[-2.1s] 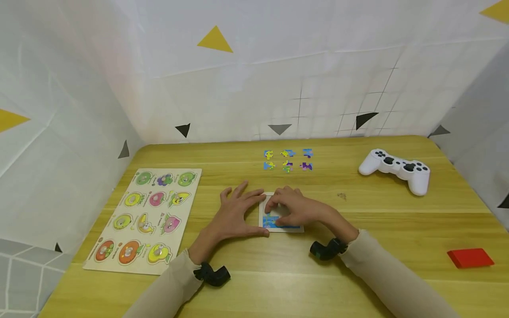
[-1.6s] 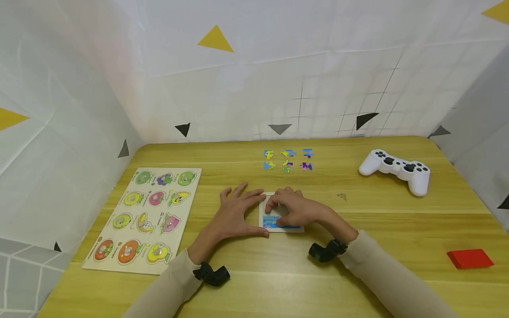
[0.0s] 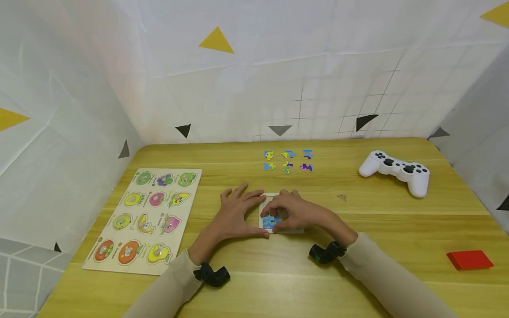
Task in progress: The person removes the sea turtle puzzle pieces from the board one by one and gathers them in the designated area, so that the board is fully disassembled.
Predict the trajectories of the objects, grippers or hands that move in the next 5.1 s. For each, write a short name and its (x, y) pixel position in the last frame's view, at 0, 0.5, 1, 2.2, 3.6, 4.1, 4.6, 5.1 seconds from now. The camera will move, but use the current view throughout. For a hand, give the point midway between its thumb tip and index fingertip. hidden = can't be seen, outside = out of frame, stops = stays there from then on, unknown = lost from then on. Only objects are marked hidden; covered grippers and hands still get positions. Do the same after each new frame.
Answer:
blue jigsaw corner piece: (270, 222) (270, 222) (271, 222) (279, 190) (269, 183) stops
right hand: (273, 226) (272, 225) (273, 226) (282, 192) (272, 184) (272, 184) (275, 183) (283, 188)

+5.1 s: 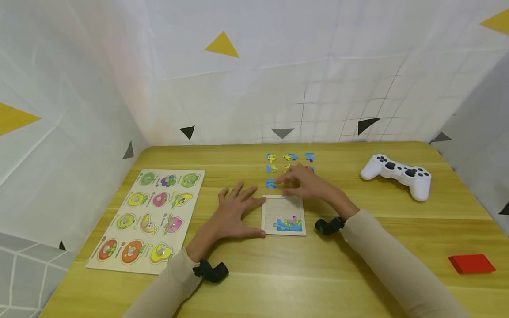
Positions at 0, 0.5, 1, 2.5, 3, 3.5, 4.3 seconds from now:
right hand: (285, 190) (288, 197) (288, 206) (288, 225) (287, 228) (286, 227) (283, 220)

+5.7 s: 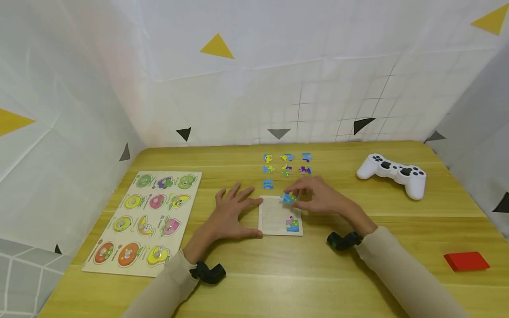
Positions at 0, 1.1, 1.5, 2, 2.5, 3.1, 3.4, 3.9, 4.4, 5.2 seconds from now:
blue and green jigsaw edge piece: (288, 199) (288, 186) stops
right hand: (293, 199) (294, 187) (292, 186) (292, 185) (293, 184) (297, 199) (298, 207) (295, 226) stops

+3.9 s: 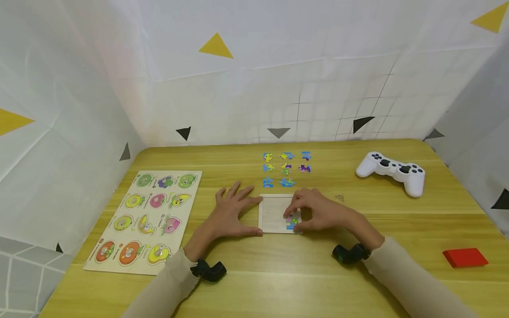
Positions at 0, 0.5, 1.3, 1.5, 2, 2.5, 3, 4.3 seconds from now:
blue, green and pink jigsaw corner piece: (293, 223) (292, 223) (293, 223) (293, 222) (293, 220) (297, 210) (304, 199) (306, 184)
right hand: (295, 224) (296, 229) (295, 228) (295, 228) (295, 223) (300, 211) (307, 200) (309, 185)

